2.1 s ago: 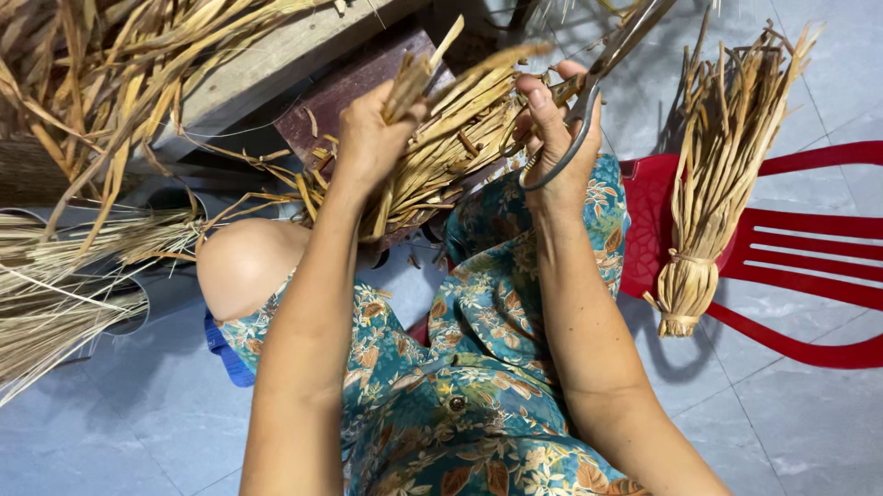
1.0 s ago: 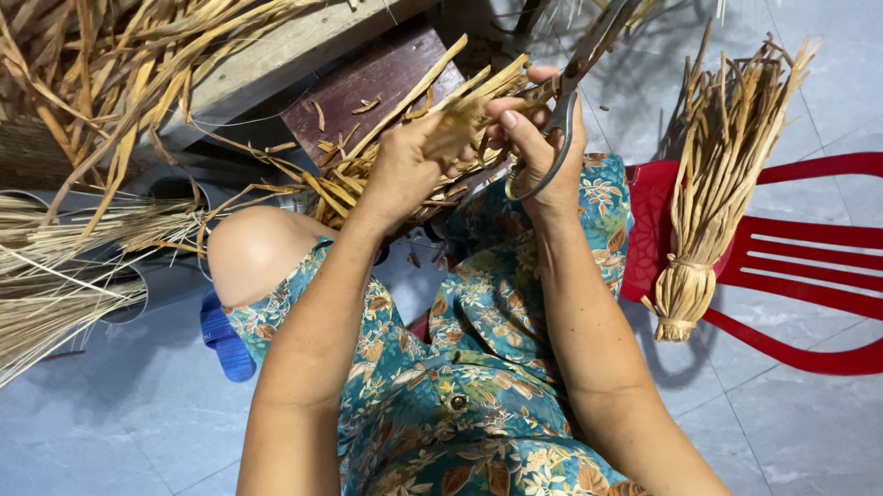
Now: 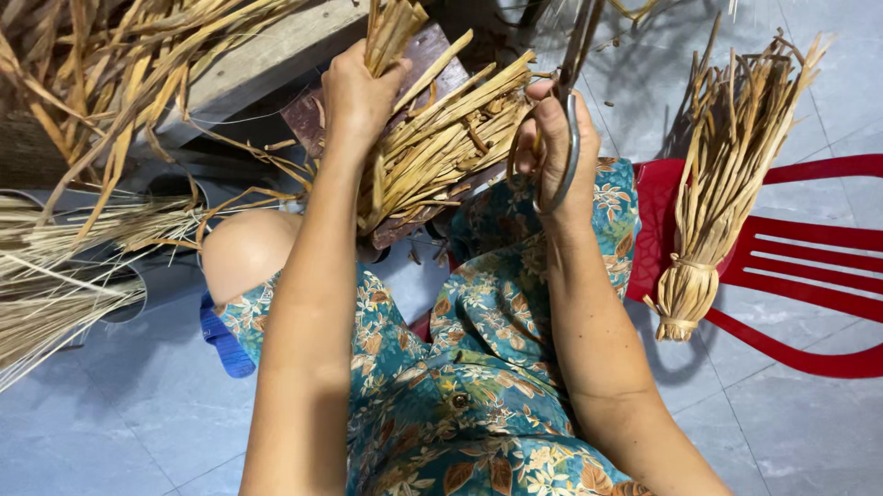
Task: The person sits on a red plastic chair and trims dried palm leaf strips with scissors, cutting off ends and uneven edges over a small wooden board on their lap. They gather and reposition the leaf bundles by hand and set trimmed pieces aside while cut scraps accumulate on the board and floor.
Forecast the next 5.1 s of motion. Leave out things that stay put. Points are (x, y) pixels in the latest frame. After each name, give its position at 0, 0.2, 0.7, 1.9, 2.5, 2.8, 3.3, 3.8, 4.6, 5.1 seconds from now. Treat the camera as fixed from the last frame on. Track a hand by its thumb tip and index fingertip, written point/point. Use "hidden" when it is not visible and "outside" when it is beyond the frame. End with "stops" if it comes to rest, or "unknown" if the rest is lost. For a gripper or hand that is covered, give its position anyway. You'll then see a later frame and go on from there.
large metal scissors: (563, 94) (578, 86) (583, 77) (484, 118) (483, 121) (572, 97) (596, 87) (599, 83) (494, 118) (478, 134)
loose handful of dried leaf strips: (375, 90) (395, 92) (395, 93) (398, 131) (413, 131) (391, 102) (397, 121) (391, 133) (373, 131) (367, 134)
left hand: (410, 60)/(393, 47) (416, 76)/(408, 52) (424, 84)/(406, 59) (431, 104)/(436, 105) (456, 119)/(452, 116) (428, 63)/(417, 55) (430, 108)/(417, 89) (428, 131)/(422, 114) (410, 112)/(406, 85) (394, 127)/(395, 117)
right hand: (549, 102)/(533, 96) (577, 89)/(546, 87) (539, 91)/(552, 71) (454, 157)/(471, 106) (453, 146)/(465, 122) (553, 101)/(537, 91) (583, 85)/(562, 79) (533, 104)/(572, 67) (467, 162)/(481, 106) (459, 177)/(464, 133)

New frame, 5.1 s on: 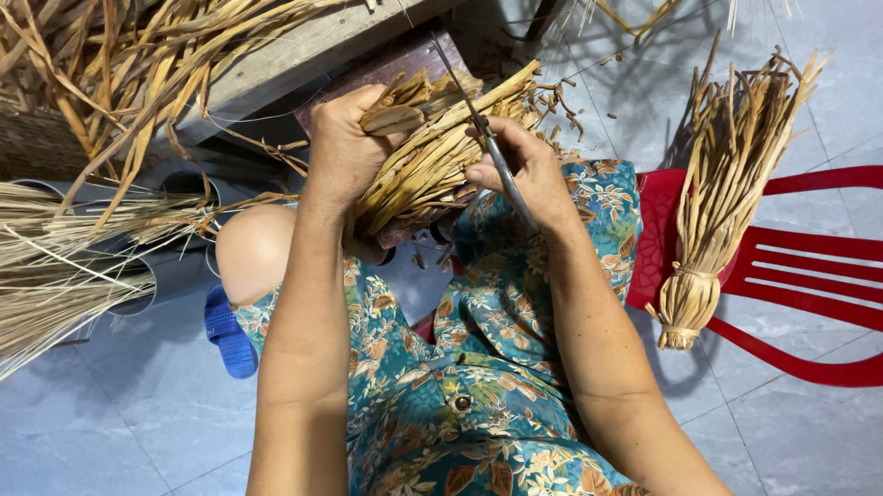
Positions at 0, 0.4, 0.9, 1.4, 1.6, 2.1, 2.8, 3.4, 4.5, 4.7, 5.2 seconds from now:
large metal scissors: (486, 135) (545, 106) (550, 106) (533, 111) (538, 112) (549, 104) (466, 139) (476, 131) (586, 92) (606, 93) (572, 98)
loose handful of dried leaf strips: (379, 131) (405, 135) (432, 138) (435, 142) (435, 142) (436, 139) (402, 128) (419, 131) (407, 132) (400, 153) (439, 151)
left hand: (405, 125)/(407, 115) (438, 137)/(441, 118) (470, 137)/(468, 109) (474, 149)/(475, 125) (474, 144)/(466, 131) (471, 141)/(470, 127) (432, 108)/(431, 99) (454, 120)/(449, 105) (442, 125)/(431, 118) (437, 165)/(431, 162) (484, 148)/(465, 122)
right hand: (467, 175)/(472, 134) (494, 147)/(519, 99) (492, 138)/(520, 91) (478, 145)/(502, 102) (485, 144)/(506, 105) (484, 142)/(518, 96) (435, 178)/(457, 120) (447, 158)/(461, 135) (550, 93)/(564, 76) (554, 102)/(581, 72) (510, 124)/(541, 88)

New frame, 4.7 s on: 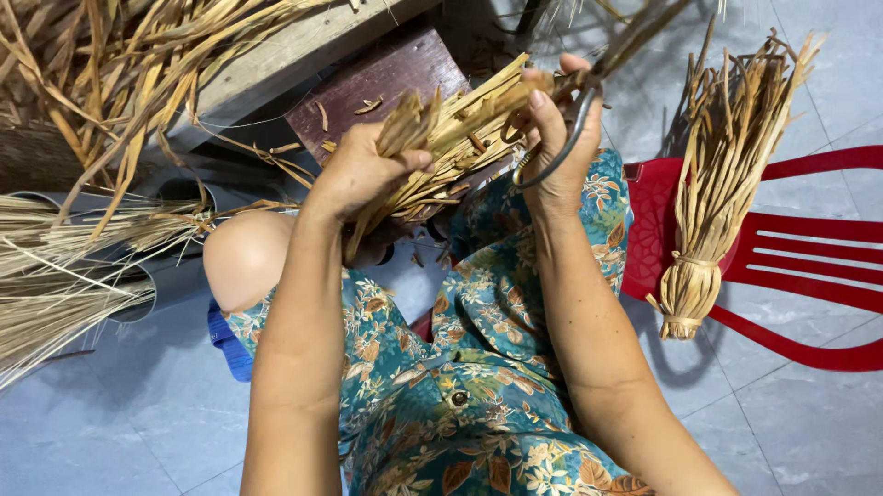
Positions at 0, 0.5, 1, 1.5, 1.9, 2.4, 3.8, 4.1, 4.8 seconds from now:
large metal scissors: (590, 83) (556, 89) (467, 130) (453, 132) (456, 133) (453, 133) (507, 96) (515, 163) (532, 251)
loose handful of dried leaf strips: (389, 152) (425, 148) (381, 128) (393, 126) (394, 127) (393, 128) (432, 146) (448, 213) (331, 290)
left hand: (426, 162)/(421, 159) (469, 143)/(449, 118) (418, 116)/(409, 97) (425, 112)/(424, 118) (426, 111)/(427, 109) (417, 115)/(423, 108) (377, 195)/(385, 184) (326, 200)/(366, 179) (206, 228)/(230, 179)
right hand: (538, 94)/(566, 62) (495, 118)/(525, 80) (440, 169)/(453, 116) (420, 168)/(448, 111) (425, 163)/(445, 132) (426, 165)/(440, 137) (456, 136)/(477, 81) (468, 224)/(485, 162) (549, 304)/(515, 262)

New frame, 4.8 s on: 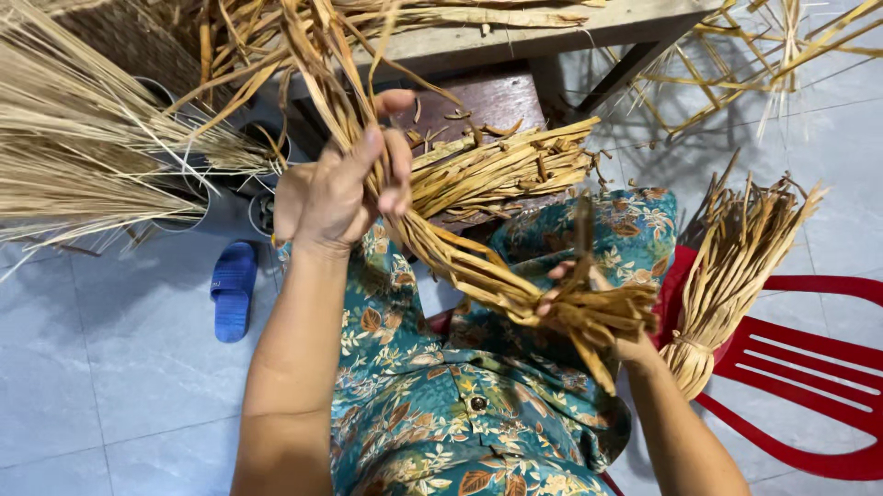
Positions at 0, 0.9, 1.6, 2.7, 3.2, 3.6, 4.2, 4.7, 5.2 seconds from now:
large metal scissors: (584, 262) hidden (630, 183) (522, 206) (518, 215) (549, 203) stops
loose handful of dried leaf strips: (414, 231) (318, 229) (386, 167) (416, 175) (425, 176) (422, 179) (425, 176) (435, 189) (440, 196)
left hand: (361, 127)/(392, 99) (274, 139)/(284, 104) (413, 117)/(435, 124) (454, 165)/(459, 160) (460, 164)/(473, 163) (450, 173)/(456, 182) (455, 169)/(473, 147) (468, 192)/(489, 175) (474, 206)/(494, 191)
right hand: (589, 311)/(563, 270) (457, 198)/(464, 180) (611, 185)/(631, 158) (509, 244)/(515, 198) (503, 249)/(513, 209) (529, 233)/(534, 197) (528, 213)/(535, 191) (522, 233)/(528, 189) (525, 231)/(533, 204)

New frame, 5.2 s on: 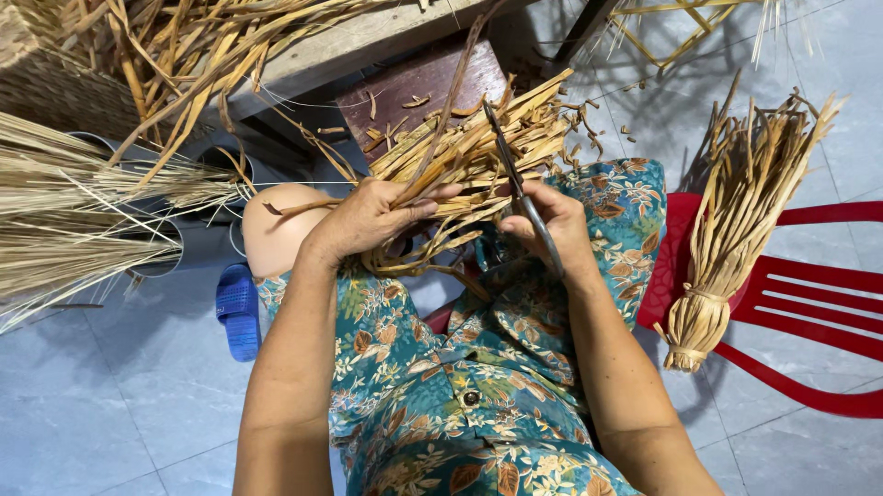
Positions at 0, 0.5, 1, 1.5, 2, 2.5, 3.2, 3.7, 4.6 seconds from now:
large metal scissors: (516, 187) (543, 165) (567, 130) (566, 172) (515, 196) (494, 182) (525, 183) (494, 205) (424, 234)
loose handful of dried leaf strips: (400, 207) (400, 208) (376, 212) (340, 214) (327, 215) (334, 217) (353, 204) (392, 211) (356, 212)
left hand: (437, 212)/(457, 190) (435, 213)/(450, 192) (410, 208)/(433, 193) (338, 193)/(372, 173) (305, 192)/(337, 169) (319, 194)/(360, 173) (377, 182)/(404, 165) (422, 203)/(454, 201) (351, 195)/(360, 152)
right hand: (499, 225)/(504, 193) (520, 205)/(526, 158) (540, 166)/(535, 141) (561, 201)/(538, 173) (508, 213)/(498, 208) (487, 191)/(477, 198) (513, 204)/(504, 176) (488, 235)/(480, 209) (401, 263)/(418, 205)

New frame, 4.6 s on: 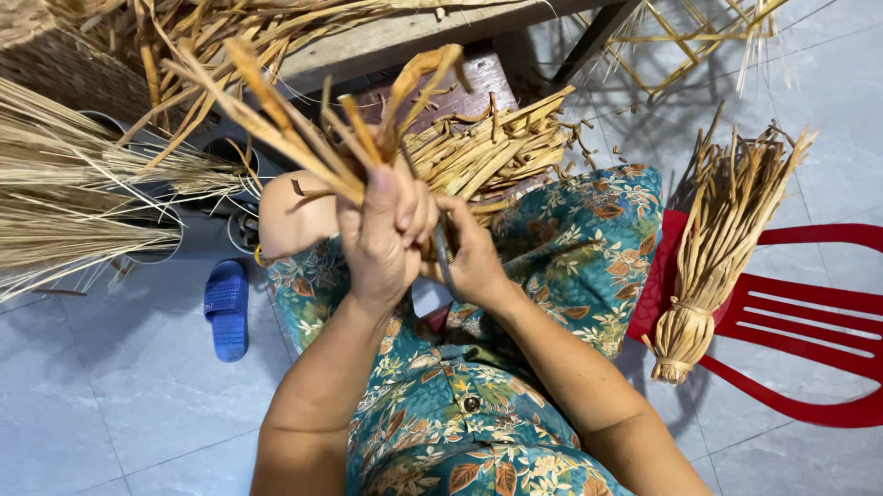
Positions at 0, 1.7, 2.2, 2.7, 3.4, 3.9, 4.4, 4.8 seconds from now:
large metal scissors: (433, 227) (536, 101) (597, 64) (639, 81) (635, 96) (580, 94) (559, 101) (535, 118)
loose handful of dried leaf strips: (379, 193) (372, 135) hidden hidden hidden hidden hidden hidden
single long dried leaf strip: hidden hidden hidden hidden (434, 139) (494, 96) (499, 183) (451, 181)
left hand: (378, 175)/(387, 136) (314, 89)/(354, 89) unknown
right hand: (410, 255)/(430, 199) (483, 158)/(547, 52) (545, 97)/(586, 56) (617, 93)/(622, 72) (622, 101)/(621, 83) (558, 106)/(569, 96) (515, 144)/(538, 109) (509, 159)/(529, 103)

